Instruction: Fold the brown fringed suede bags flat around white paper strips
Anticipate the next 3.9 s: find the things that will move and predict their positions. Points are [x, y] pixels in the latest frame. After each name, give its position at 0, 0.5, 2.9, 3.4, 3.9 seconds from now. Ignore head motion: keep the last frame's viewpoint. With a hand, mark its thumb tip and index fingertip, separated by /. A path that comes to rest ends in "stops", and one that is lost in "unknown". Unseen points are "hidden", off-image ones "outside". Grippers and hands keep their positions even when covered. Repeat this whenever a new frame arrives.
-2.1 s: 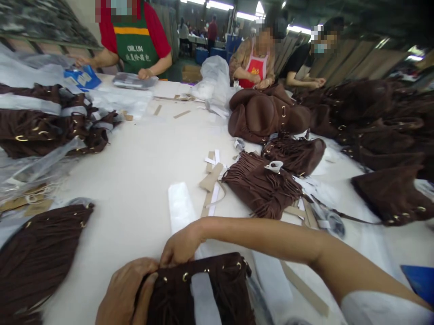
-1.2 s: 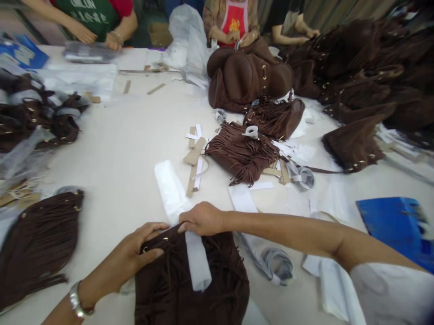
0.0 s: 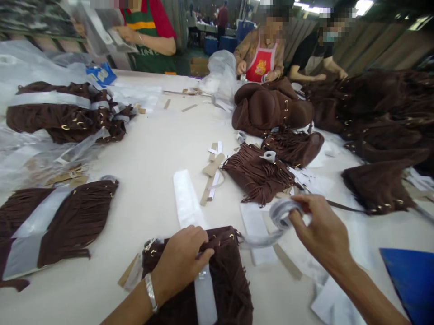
brown fringed suede bag: [200, 280] [196, 256] hidden hidden [205, 259]
coiled strap in white wrapping: [286, 214] [207, 230] hidden hidden hidden
right hand: [293, 212]/[292, 201] [198, 231]/[188, 235] unknown

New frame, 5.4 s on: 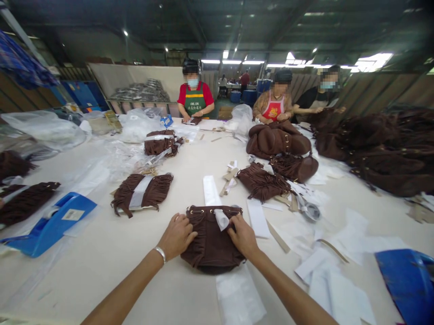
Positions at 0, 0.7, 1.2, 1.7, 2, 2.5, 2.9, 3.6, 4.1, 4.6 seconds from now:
brown fringed suede bag: [213, 238] [213, 238] [214, 239] [216, 234] [214, 234] [214, 230] [213, 229] [217, 230] [215, 229] [213, 232]
left hand: [196, 231]/[192, 234] [191, 226]/[192, 226] [244, 319]/[246, 290] [237, 323]/[246, 293] outside/[245, 295] [207, 253]/[214, 238] [188, 253]/[200, 239] [210, 248]/[216, 240] [207, 247]/[214, 239] [196, 250]/[206, 235]
right hand: [232, 227]/[231, 226] [232, 236]/[230, 230] [238, 252]/[224, 242] [243, 241]/[230, 233] [242, 246]/[226, 238] [235, 248]/[220, 241] [240, 250]/[237, 233] [254, 252]/[249, 238] [247, 246]/[243, 242] [238, 252]/[232, 235]

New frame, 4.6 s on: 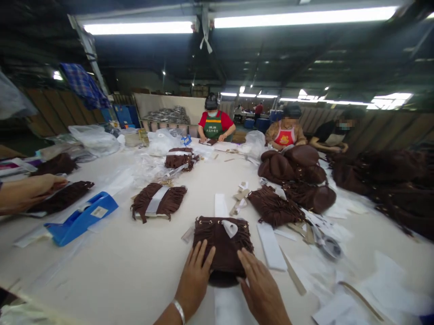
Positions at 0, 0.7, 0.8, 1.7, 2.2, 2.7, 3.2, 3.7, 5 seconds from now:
brown fringed suede bag: [222, 247] [218, 243] [218, 251] [219, 254] [222, 245] [217, 238] [215, 237] [209, 231] [229, 245]
left hand: [203, 265]/[215, 249] [192, 261]/[203, 249] [192, 261]/[202, 249] [189, 256]/[195, 250] [215, 262]/[220, 244] [212, 261]/[218, 242] [210, 261]/[215, 241] [211, 261]/[214, 240] [214, 263]/[217, 245]
right hand: [246, 274]/[241, 253] [232, 274]/[220, 262] [229, 275]/[219, 260] [222, 285]/[213, 267] [228, 291]/[224, 268] [238, 237]/[233, 224] [241, 219]/[237, 215] [196, 214]/[205, 220] [270, 232]/[275, 244]

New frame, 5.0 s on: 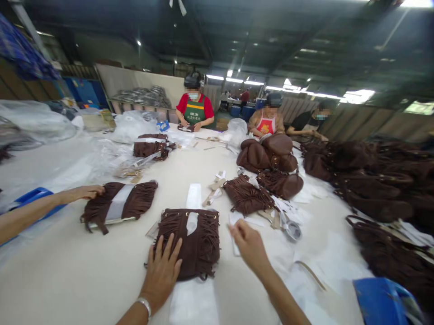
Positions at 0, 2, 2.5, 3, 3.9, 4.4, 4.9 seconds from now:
brown fringed suede bag: [188, 243] hidden [162, 254] [177, 253] [184, 245] [180, 248] [177, 250]
folded white paper pad: [237, 231] [237, 231] [237, 231] [237, 231] [244, 234] outside [184, 296]

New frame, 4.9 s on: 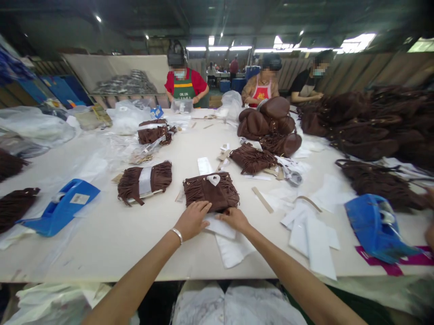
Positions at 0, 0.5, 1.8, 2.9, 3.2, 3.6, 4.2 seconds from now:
brown fringed suede bag: [210, 193] [213, 194] [222, 192] [202, 193] [198, 193] [202, 193] [202, 189]
folded white paper pad: [220, 227] [220, 220] [223, 216] [204, 216] [202, 215] [204, 218] hidden
left hand: [206, 221]/[212, 205] [213, 212]/[216, 203] [214, 216]/[218, 205] [188, 221]/[186, 211] [189, 216]/[190, 208] [184, 220]/[189, 212] [213, 210]/[210, 194]
right hand: [217, 216]/[224, 217] [224, 225]/[223, 226] [231, 212]/[231, 212] [213, 215]/[208, 206] [212, 215]/[206, 205] [217, 216]/[208, 205] [216, 215]/[209, 205]

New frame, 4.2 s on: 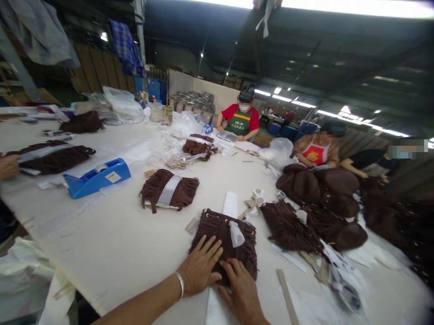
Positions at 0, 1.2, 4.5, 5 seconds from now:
left hand: [222, 277]/[226, 251] [233, 251]/[233, 236] unknown
right hand: [222, 284]/[220, 263] [382, 323]/[368, 306] [253, 197]/[254, 191] [282, 208]/[282, 203]

